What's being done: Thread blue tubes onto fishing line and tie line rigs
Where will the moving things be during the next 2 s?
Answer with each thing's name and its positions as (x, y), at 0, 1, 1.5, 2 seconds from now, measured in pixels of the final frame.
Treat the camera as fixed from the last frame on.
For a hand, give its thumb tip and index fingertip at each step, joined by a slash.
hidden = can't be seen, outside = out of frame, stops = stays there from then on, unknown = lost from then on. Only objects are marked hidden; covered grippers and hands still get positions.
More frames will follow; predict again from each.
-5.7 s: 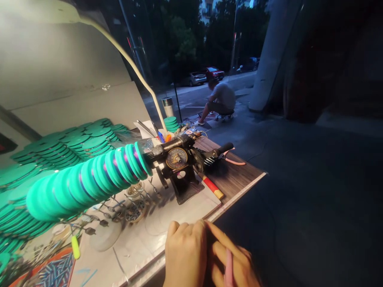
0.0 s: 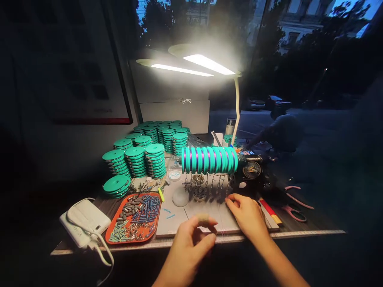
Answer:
left hand: (215, 234)/(214, 226) (219, 285)/(212, 286) (159, 221)/(164, 223) (161, 210)/(163, 213)

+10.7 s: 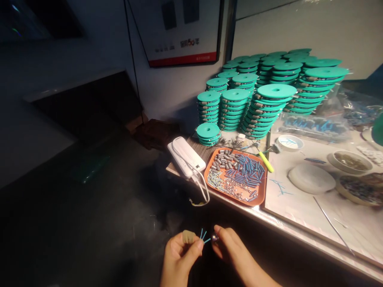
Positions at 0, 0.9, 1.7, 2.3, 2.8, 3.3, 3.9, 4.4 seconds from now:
lighter with red button: (216, 240) (196, 232) (178, 229) (178, 228) (178, 228) (182, 220) (197, 241) (219, 244)
bunch of thin blue tubes: (204, 237) (185, 229) (169, 227) (171, 229) (173, 234) (174, 235) (187, 240) (199, 245)
left hand: (203, 237)/(199, 253) (183, 231)/(181, 246) (166, 228)/(168, 231) (168, 231)/(171, 237) (170, 235)/(173, 242) (169, 235)/(170, 244) (190, 266)/(196, 272) (197, 252)/(197, 254)
right hand: (214, 222)/(222, 258) (193, 216)/(199, 246) (176, 213)/(182, 240) (176, 212)/(185, 240) (175, 212)/(185, 241) (183, 207)/(182, 237) (185, 270)/(195, 280) (195, 251)/(202, 261)

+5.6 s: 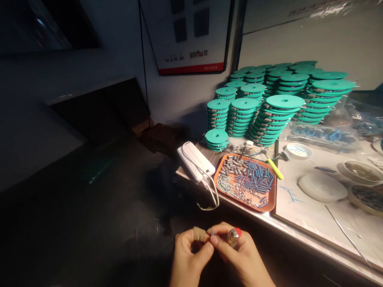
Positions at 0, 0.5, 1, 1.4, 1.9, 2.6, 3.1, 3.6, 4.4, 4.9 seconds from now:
lighter with red button: (234, 237) (235, 235) (236, 238) (236, 226) (234, 232) (215, 225) (206, 232) (185, 238) (183, 246) (183, 260)
bunch of thin blue tubes: (212, 234) (213, 236) (213, 238) (215, 240) (211, 238) (196, 234) (185, 242) (171, 254) (171, 259) (173, 261)
left hand: (215, 240)/(213, 249) (216, 245)/(214, 253) (214, 242)/(211, 252) (212, 240)/(213, 256) (211, 239)/(212, 251) (198, 233)/(196, 244) (187, 245)/(188, 256) (169, 256)/(168, 267) (168, 260)/(168, 274) (171, 261)/(168, 281)
right hand: (209, 235)/(208, 239) (210, 235)/(212, 246) (211, 237)/(209, 242) (217, 230)/(215, 238) (210, 235)/(209, 243) (196, 231)/(196, 233) (184, 238)/(187, 249) (182, 233)/(176, 256) (179, 241)/(178, 260) (179, 242)/(189, 272)

